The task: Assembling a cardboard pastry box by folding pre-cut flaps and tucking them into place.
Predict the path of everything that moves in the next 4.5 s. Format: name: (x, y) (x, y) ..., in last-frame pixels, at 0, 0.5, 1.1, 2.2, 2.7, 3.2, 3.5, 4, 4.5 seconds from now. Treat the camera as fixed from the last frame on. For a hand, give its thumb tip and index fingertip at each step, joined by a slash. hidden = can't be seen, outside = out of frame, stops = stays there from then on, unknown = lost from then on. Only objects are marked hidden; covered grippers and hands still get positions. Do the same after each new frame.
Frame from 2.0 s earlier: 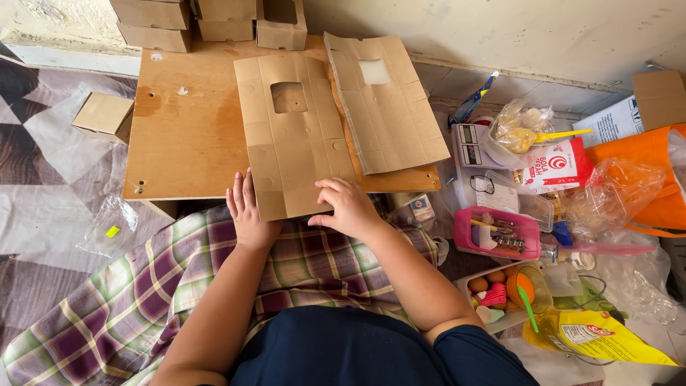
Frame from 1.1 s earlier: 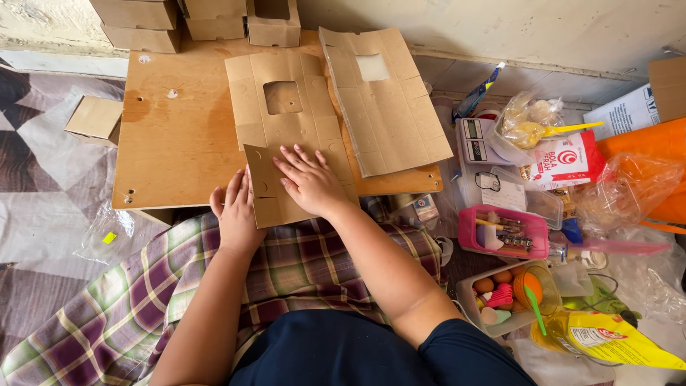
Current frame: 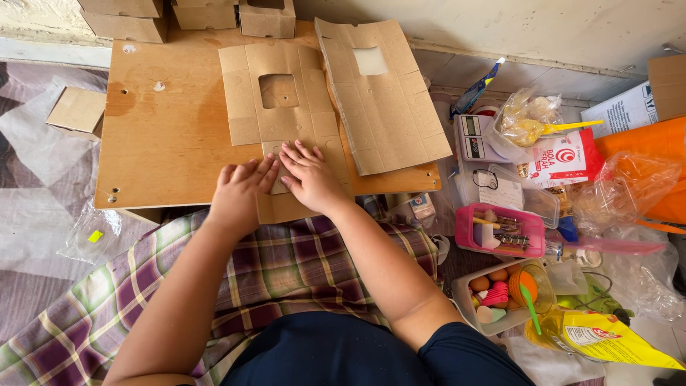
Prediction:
flat brown cardboard box blank with window: (286, 132) (286, 133) (287, 133) (286, 134) (288, 134) (286, 135) (291, 135) (288, 141) (277, 153)
left hand: (259, 195)/(279, 162) (263, 156)/(264, 152) (267, 175)/(266, 151) (259, 152)/(260, 153) (266, 171)/(268, 158) (270, 199)/(266, 152) (303, 185)/(292, 152) (317, 191)/(311, 168) (299, 207)/(299, 186)
right hand: (281, 180)/(276, 155) (283, 183)/(277, 159) (283, 184)/(278, 158) (283, 186)/(278, 160) (283, 186)/(278, 160) (283, 187)/(276, 162) (296, 185)/(281, 162) (331, 175)/(325, 150) (332, 211)/(339, 181)

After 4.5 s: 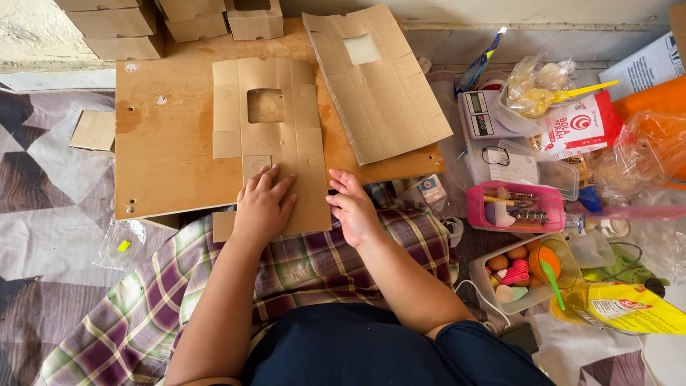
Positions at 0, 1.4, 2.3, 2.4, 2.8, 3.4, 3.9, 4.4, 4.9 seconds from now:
flat brown cardboard box blank with window: (270, 147) (279, 138) (276, 138) (276, 137) (275, 135) (273, 133) stops
left hand: (295, 197)/(294, 178) (289, 187)/(293, 165) (293, 189)/(297, 174) (293, 189)/(297, 173) (291, 186)/(296, 171) (291, 181)/(295, 166) (292, 179)/(295, 164) (294, 184)/(281, 149) (256, 178)/(257, 149)
right hand: (326, 198)/(331, 169) (306, 206)/(291, 187) (306, 144)/(305, 147) (306, 146)/(306, 151) (304, 169)/(309, 172) (308, 183)/(313, 181) (307, 171)/(311, 172) (291, 161)/(296, 139) (307, 160)/(300, 135)

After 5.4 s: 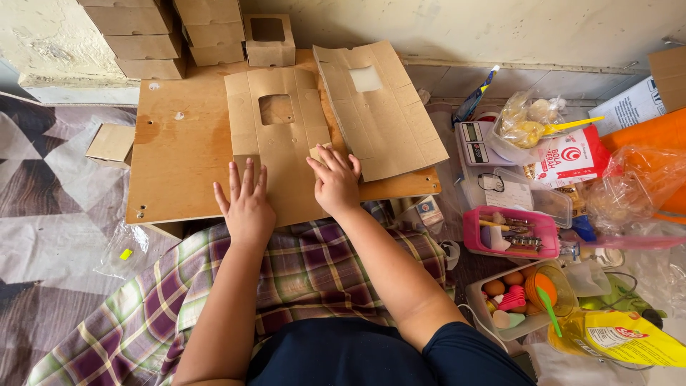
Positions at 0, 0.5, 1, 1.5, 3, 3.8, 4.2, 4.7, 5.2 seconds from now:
flat brown cardboard box blank with window: (283, 146) (282, 146) (283, 153) (285, 161) (287, 163) (281, 164) (286, 177) (296, 219) (300, 223)
left hand: (258, 201)/(262, 168) (270, 182)/(270, 175) (273, 165)/(253, 146) (275, 175)/(238, 152) (243, 136)/(217, 128) (281, 159)/(277, 143) (292, 179)/(278, 155) (304, 232)/(290, 196) (303, 219)/(298, 207)
right hand: (323, 176)/(307, 160) (315, 172)/(307, 166) (301, 178)/(310, 174) (300, 173)/(306, 164) (275, 169)/(274, 162) (300, 162)/(288, 149) (299, 177)/(295, 153) (308, 229)/(307, 194) (309, 221)/(312, 208)

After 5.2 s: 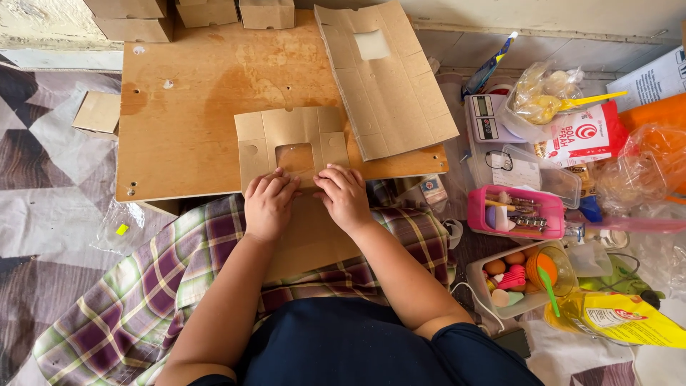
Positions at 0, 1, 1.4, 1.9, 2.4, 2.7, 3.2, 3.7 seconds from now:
flat brown cardboard box blank with window: (301, 195) (318, 213) (327, 210) (325, 217) (318, 239) (317, 242) (301, 115) (293, 140)
left hand: (305, 190)/(299, 179) (315, 197)/(318, 203) (316, 195)/(320, 202) (316, 204)/(284, 219) (312, 207)/(292, 213) (307, 213)/(277, 214) (263, 178)/(263, 180) (299, 204)/(302, 180)
right hand: (310, 193)/(314, 180) (321, 193)/(327, 202) (323, 193)/(330, 199) (330, 200)/(340, 206) (341, 199)/(348, 205) (348, 206)/(356, 209) (359, 160)/(359, 161) (325, 191)/(307, 180)

